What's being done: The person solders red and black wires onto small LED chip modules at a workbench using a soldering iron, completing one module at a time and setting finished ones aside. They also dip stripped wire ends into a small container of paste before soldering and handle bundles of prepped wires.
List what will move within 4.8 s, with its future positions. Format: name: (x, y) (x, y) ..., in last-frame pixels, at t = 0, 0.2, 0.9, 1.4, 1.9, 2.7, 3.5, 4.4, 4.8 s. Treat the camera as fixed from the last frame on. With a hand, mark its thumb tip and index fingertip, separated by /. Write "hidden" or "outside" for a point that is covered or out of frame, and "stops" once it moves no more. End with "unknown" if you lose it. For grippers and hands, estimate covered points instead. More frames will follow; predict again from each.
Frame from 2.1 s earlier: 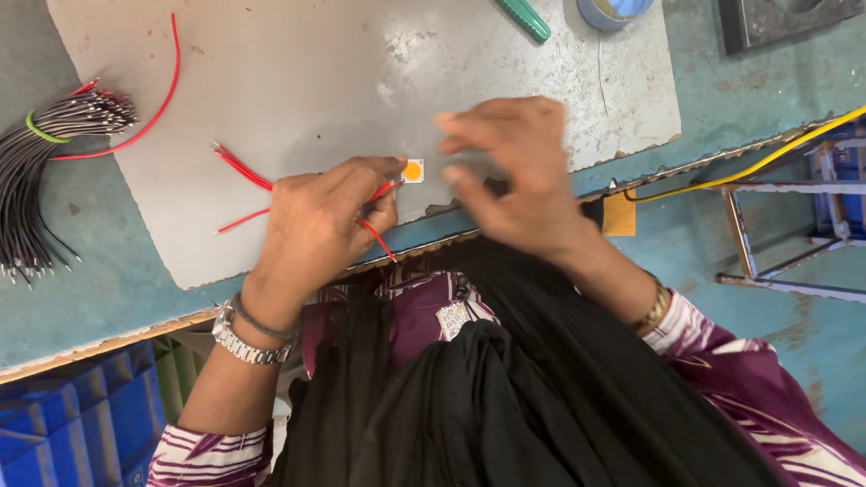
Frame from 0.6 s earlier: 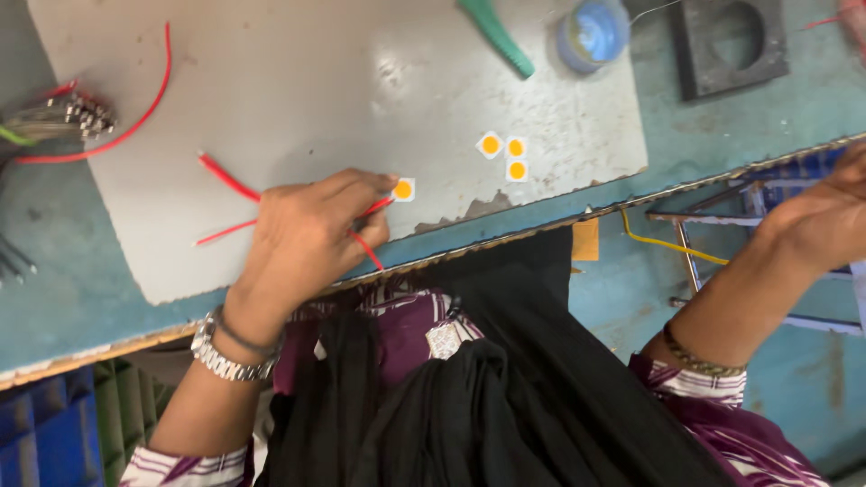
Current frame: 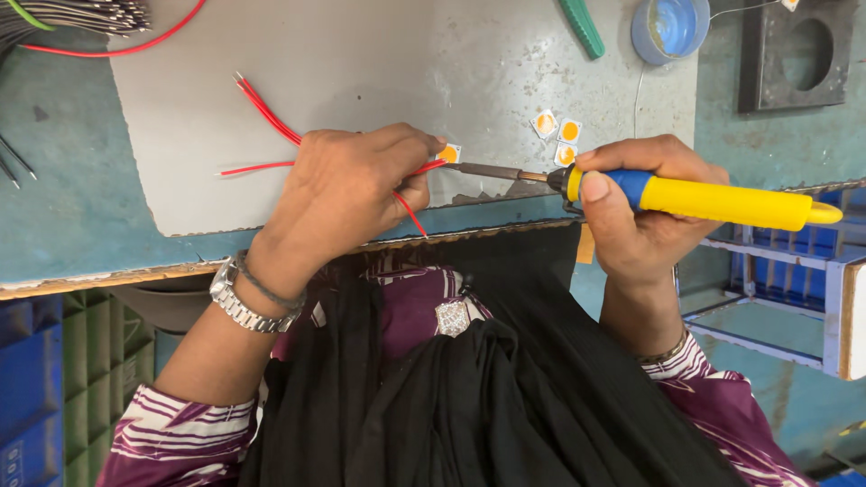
yellow and blue soldering iron: (649, 192) (646, 191) (654, 189) (627, 212) (649, 216) (841, 190) (852, 182) (644, 134) (599, 98)
white and yellow LED chip: (448, 154) (448, 153) (445, 150) (443, 151) (440, 152) (435, 154) outside (396, 1) (396, 1)
bunch of red wires: (288, 133) (287, 132) (285, 130) (284, 129) (282, 128) (280, 128) (329, 120) (403, 151) (321, 124)
red wire: (287, 164) (285, 163) (284, 160) (282, 159) (281, 159) (272, 159) (338, 96) (308, 108) (308, 108)
left hand: (410, 172)/(427, 153) (411, 172)/(428, 151) (408, 170)/(423, 150) (408, 170)/(420, 153) (405, 170)/(417, 154) (398, 167)/(388, 175) (371, 122)/(360, 90) (436, 143)/(428, 132) (450, 156)/(441, 149)
right hand: (593, 174)/(596, 161) (586, 172)/(590, 161) (590, 169)/(598, 159) (556, 185)/(564, 177) (593, 190)/(600, 179) (806, 157)/(795, 166) (810, 154)/(806, 157) (605, 151)/(620, 122) (536, 141)/(579, 96)

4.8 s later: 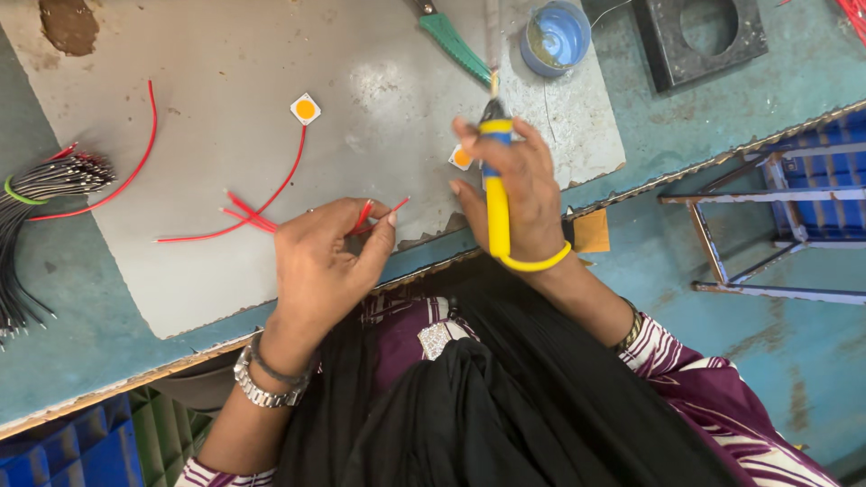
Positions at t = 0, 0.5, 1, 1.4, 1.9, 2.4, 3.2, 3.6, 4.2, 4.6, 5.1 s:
yellow and blue soldering iron: (495, 138) (472, 153) (547, 174) (636, 210) (608, 203) (606, 204) (596, 203) (599, 202) (601, 199) (588, 200) (607, 196)
white and yellow LED chip: (461, 157) (436, 181) stops
bunch of red wires: (268, 225) (299, 185) (305, 176) (306, 176) stops
left hand: (386, 217)/(376, 213) (410, 213)/(403, 198) (411, 207)/(418, 183) stops
right hand: (460, 182)/(471, 145) (444, 188)/(450, 153) (527, 186)/(542, 142) (617, 204)/(611, 187) (568, 195)/(566, 186) (556, 194)/(556, 184) (546, 197)/(546, 183) (548, 196)/(546, 182) (550, 191)/(549, 179) (542, 193)/(541, 186) (558, 189)/(555, 177)

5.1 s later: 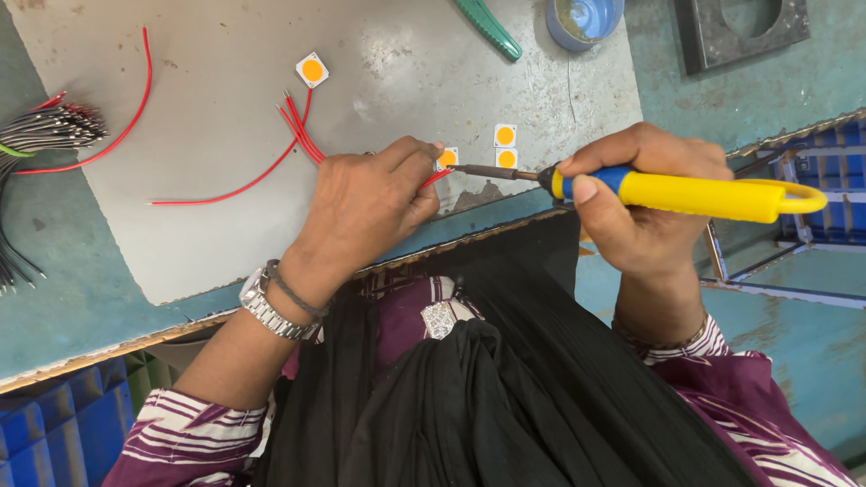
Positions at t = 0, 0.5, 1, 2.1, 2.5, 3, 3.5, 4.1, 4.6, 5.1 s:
yellow and blue soldering iron: (628, 188) (643, 163) (535, 132) (518, 132) (656, 179) (590, 246) (579, 249) (728, 221) (648, 203) (645, 205)
white and yellow LED chip: (447, 158) (445, 159) (414, 84) (420, 96) stops
white and yellow LED chip: (505, 135) (505, 135) (478, 155) (474, 169) (476, 170) (475, 171) (474, 173) stops
bunch of red wires: (311, 150) (311, 155) (286, 157) (336, 157) stops
red wire: hidden hidden (288, 152) (304, 125) stops
left hand: (423, 182)/(433, 156) (422, 185)/(420, 169) (404, 142)/(405, 132) (447, 196)/(452, 174) (443, 187)/(457, 167) (445, 188)/(440, 181) (446, 193)/(443, 180) (448, 194)/(455, 172) stops
right hand: (578, 177)/(574, 163) (631, 170)/(622, 131) (519, 159)/(515, 131) (482, 182)/(495, 140) (641, 202)/(660, 155) (566, 274)/(581, 255) (551, 273)/(567, 256) (747, 220)/(728, 190) (637, 188)/(625, 187) (619, 189)/(614, 188)

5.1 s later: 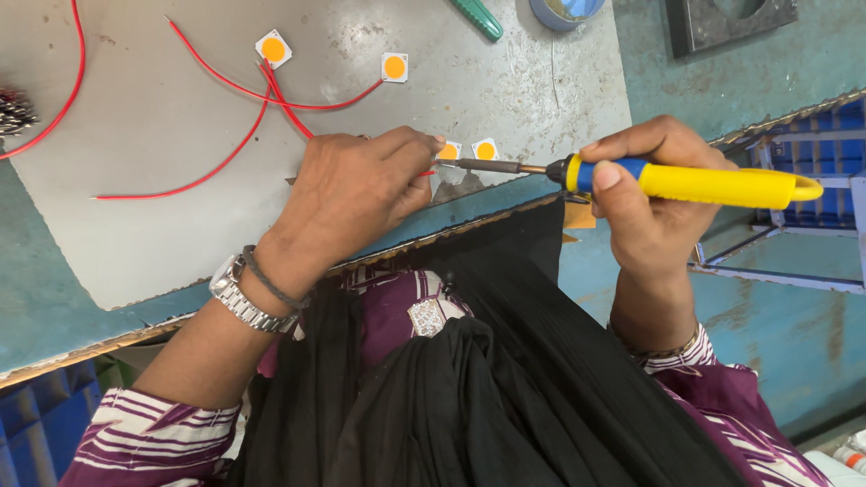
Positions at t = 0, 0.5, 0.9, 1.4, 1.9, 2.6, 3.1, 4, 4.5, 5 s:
yellow and blue soldering iron: (633, 179) (637, 199) (632, 195) (637, 193) (664, 187) (609, 203) (651, 167) (534, 125) (520, 123) (550, 124)
white and yellow LED chip: (448, 152) (448, 152) (448, 152) (448, 152) (446, 154) (447, 153) (446, 151) (427, 72) stops
bunch of red wires: (303, 130) (304, 130) (303, 130) (303, 131) (304, 132) (304, 131) (303, 131) (290, 116) (294, 164) (268, 152)
red wire: hidden hidden hidden hidden hidden hidden hidden (284, 145) (326, 153) (326, 153)
left hand: (421, 177)/(429, 153) (422, 176)/(429, 154) (422, 177)/(429, 153) (422, 177)/(428, 154) (421, 176)/(427, 153) (425, 177)/(428, 155) (423, 175)/(427, 150) (403, 142)/(405, 125) (416, 173)/(414, 165) (401, 144)/(384, 123)
right hand: (605, 161)/(601, 161) (590, 182)/(592, 163) (586, 182)/(587, 163) (583, 175)/(587, 158) (620, 175)/(622, 154) (553, 182)/(556, 170) (602, 154)/(599, 148) (502, 161)/(507, 138) (486, 161)/(496, 132) (517, 132)/(524, 110)

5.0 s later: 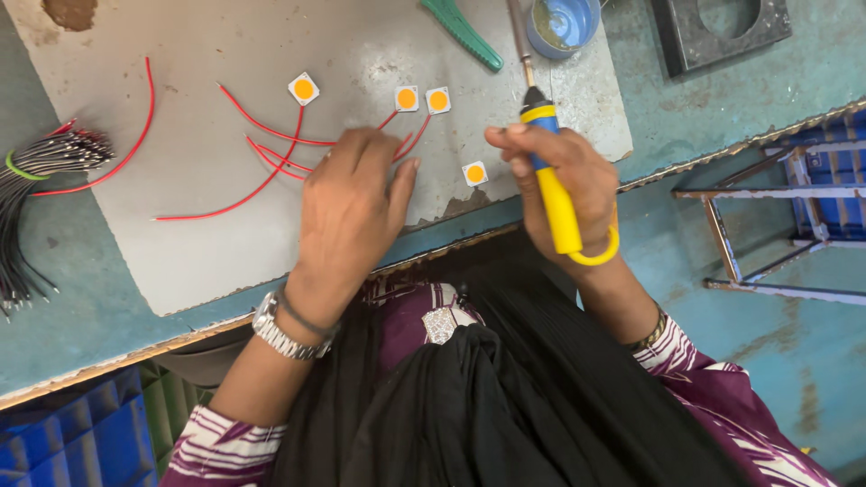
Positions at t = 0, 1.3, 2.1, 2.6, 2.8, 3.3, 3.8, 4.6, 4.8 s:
yellow and blue soldering iron: (544, 142) (605, 179) (568, 165) (536, 133) (474, 104) (452, 111) (463, 130) (588, 198) (578, 194)
white and yellow LED chip: (438, 100) (418, 160) (416, 158) (416, 160) (416, 160) (417, 165) (413, 171) stops
bunch of red wires: (298, 176) (313, 166) (312, 168) (281, 176) (289, 171) (318, 155) (342, 163) stops
red wire: (309, 169) (295, 186) (290, 188) (246, 215) (250, 213) (263, 197) (294, 176) stops
left hand: (413, 165)/(397, 148) (399, 198)/(390, 198) (396, 196)/(387, 200) (361, 186)/(352, 187) (364, 189)/(357, 189) (380, 191)/(372, 192) (401, 199)/(404, 172) (398, 198)/(405, 164) (400, 200)/(406, 163)
right hand: (515, 151)/(518, 130) (559, 171)/(564, 160) (512, 158)/(518, 153) (489, 168)/(512, 130) (419, 171)/(443, 120) (426, 175)/(422, 128) (439, 176)/(436, 137) (553, 189)/(564, 179) (537, 188)/(547, 175)

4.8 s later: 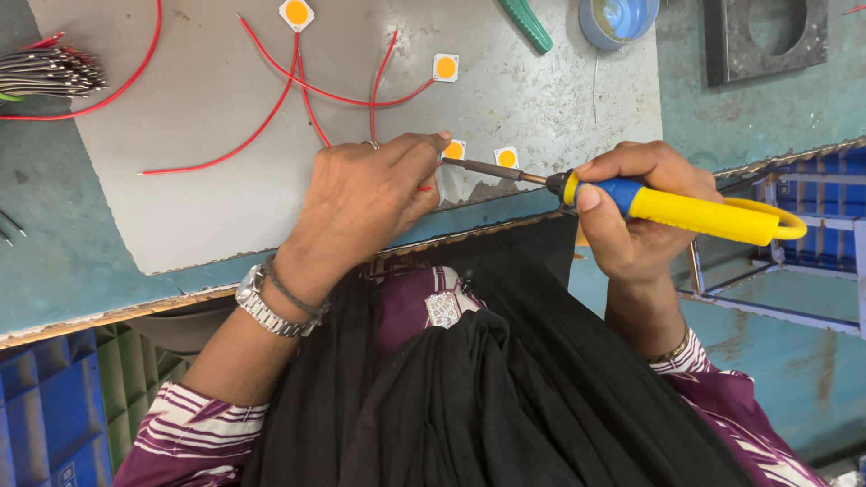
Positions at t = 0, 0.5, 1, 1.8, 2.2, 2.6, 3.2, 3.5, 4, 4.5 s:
yellow and blue soldering iron: (625, 198) (625, 201) (628, 197) (526, 54) (521, 58) (642, 123) (615, 177) (608, 174) (599, 163) (565, 106)
white and yellow LED chip: (445, 66) (445, 66) (445, 66) (445, 66) (445, 66) (455, 71) (439, 125) stops
white and yellow LED chip: (453, 150) (454, 150) (454, 150) (263, 102) (284, 172) (284, 172) (284, 172) (284, 172) (284, 172) hidden
bunch of red wires: (372, 133) (372, 131) (373, 131) (83, 206) (239, 127) (283, 91) (288, 143) (288, 142) (288, 144) (246, 141)
red wire: (327, 95) (327, 95) (327, 95) (327, 95) (327, 95) (268, 115) (316, 133) (315, 132) (316, 131) (290, 110)
red wire: (325, 142) (326, 141) (326, 142) (223, 139) (171, 186) stops
left hand: (428, 180)/(441, 140) (425, 176)/(440, 140) (427, 178)/(439, 141) (232, 141)/(218, 140) (367, 120)/(358, 100) (407, 125)/(394, 126) (412, 165)/(400, 164) (412, 163)/(400, 161) (412, 160)/(396, 164) (371, 127)/(368, 119)
right hand: (584, 185)/(593, 173) (572, 185)/(581, 172) (578, 181)/(589, 166) (497, 94)/(504, 48) (496, 100)/(499, 52) (647, 143)/(657, 89) (583, 169)/(581, 152) (572, 164)/(572, 148) (563, 155)/(560, 143) (563, 138)/(575, 80)

